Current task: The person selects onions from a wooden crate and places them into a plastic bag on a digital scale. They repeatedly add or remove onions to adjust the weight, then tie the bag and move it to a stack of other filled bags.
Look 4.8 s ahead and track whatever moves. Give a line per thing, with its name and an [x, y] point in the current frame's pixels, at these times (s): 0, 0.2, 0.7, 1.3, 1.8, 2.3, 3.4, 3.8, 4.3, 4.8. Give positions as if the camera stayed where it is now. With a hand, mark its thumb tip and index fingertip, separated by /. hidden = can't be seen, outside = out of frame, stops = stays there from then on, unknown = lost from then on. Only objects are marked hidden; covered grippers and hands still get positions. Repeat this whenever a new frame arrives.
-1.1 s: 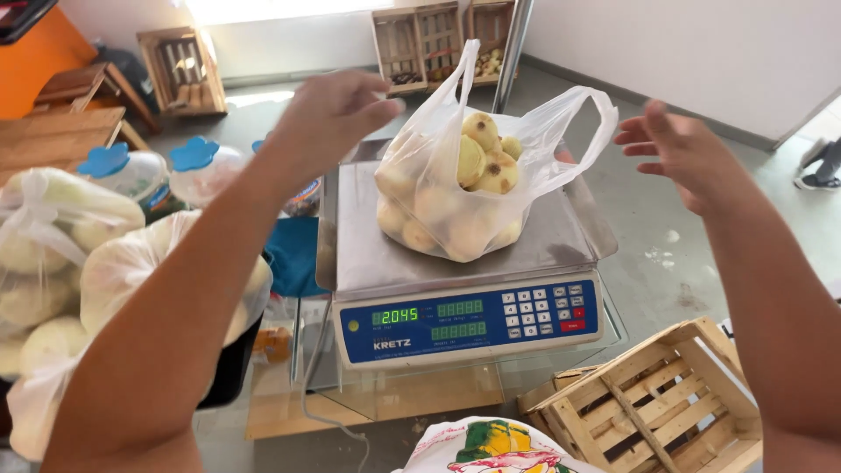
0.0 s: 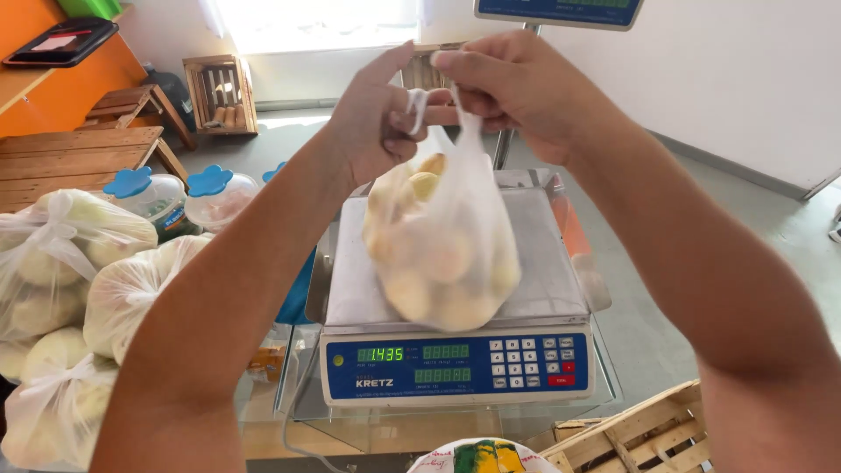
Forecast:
white plastic bag of onions: [443, 239] [433, 235] [462, 245] [432, 222] [433, 245] [441, 238] [447, 258] [452, 256] [442, 258] [433, 258]
left hand: [411, 40]/[443, 100] [430, 30]/[427, 128] [457, 148]/[463, 144] [444, 138]/[448, 141] [449, 130]/[433, 142] [425, 164]/[394, 174] [440, 191]/[437, 192] [445, 189]/[437, 195] [432, 190]/[433, 200] [435, 200]/[432, 204]
right hand: [436, 59]/[482, 93] [429, 50]/[471, 75] [470, 67]/[490, 86] [412, 239]/[398, 215] [450, 174]/[458, 154] [506, 180]/[521, 206] [442, 189]/[455, 193] [445, 194]/[448, 184] [430, 184]/[437, 179] [447, 196]/[450, 186]

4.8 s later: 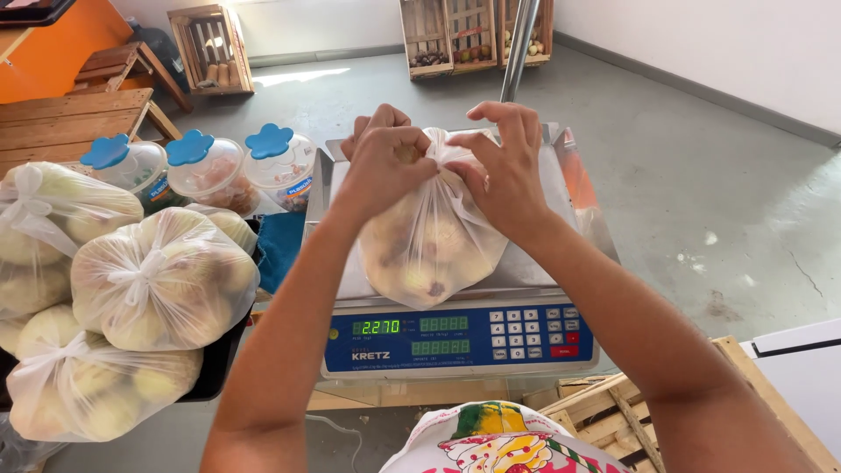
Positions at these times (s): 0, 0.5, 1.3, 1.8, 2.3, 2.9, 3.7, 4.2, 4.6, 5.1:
white plastic bag of onions: [431, 226] [426, 227] [431, 229] [450, 221] [454, 215] [467, 205] [35, 180] outside outside outside
left hand: [433, 160]/[429, 164] [440, 154]/[440, 167] [425, 147]/[417, 157] [443, 164]/[420, 179] [440, 162]/[431, 179] [445, 152]/[447, 189] [65, 95]/[66, 147] outside outside/[0, 188] outside
right hand: [444, 156]/[448, 144] [434, 165]/[445, 157] [453, 199]/[460, 192] [585, 249]/[584, 241] [572, 281]/[562, 243] [546, 275]/[509, 245] [201, 277]/[177, 195] [42, 269]/[44, 222] [74, 283]/[89, 232] [122, 292]/[150, 226]

